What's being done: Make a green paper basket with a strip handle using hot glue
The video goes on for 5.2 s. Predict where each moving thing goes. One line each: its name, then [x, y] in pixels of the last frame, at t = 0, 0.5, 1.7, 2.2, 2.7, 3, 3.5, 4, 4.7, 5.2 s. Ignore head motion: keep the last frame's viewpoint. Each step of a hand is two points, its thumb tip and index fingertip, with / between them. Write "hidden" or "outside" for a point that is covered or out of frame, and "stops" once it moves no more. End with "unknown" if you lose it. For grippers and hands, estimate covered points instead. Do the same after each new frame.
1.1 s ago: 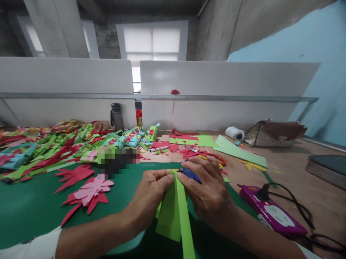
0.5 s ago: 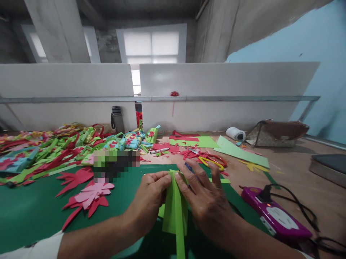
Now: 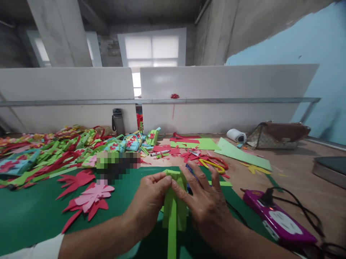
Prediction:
green paper basket with strip handle: [175, 201] [174, 193] [171, 174] [173, 178] [173, 178] [174, 179] [179, 201] [171, 193] [166, 191] [175, 188]
blue hot glue gun: [190, 177] [190, 177] [190, 177] [190, 177] [190, 177] [190, 177] [190, 177] [190, 177] [201, 172] [195, 159]
left hand: [177, 177]/[177, 180] [184, 182]/[180, 188] [182, 187]/[178, 190] [183, 190]/[182, 202] [182, 190]/[179, 202] [185, 191]/[179, 203] [186, 183]/[180, 197] [171, 174]/[172, 183] [164, 172]/[154, 171] [172, 174]/[168, 176]
right hand: [184, 192]/[170, 181] [186, 180]/[185, 179] [188, 181]/[186, 185] [189, 184]/[187, 192] [188, 184]/[189, 192] [188, 182]/[190, 190] [189, 175]/[187, 181] [207, 172]/[207, 175] [219, 185]/[203, 166] [189, 172]/[191, 171]

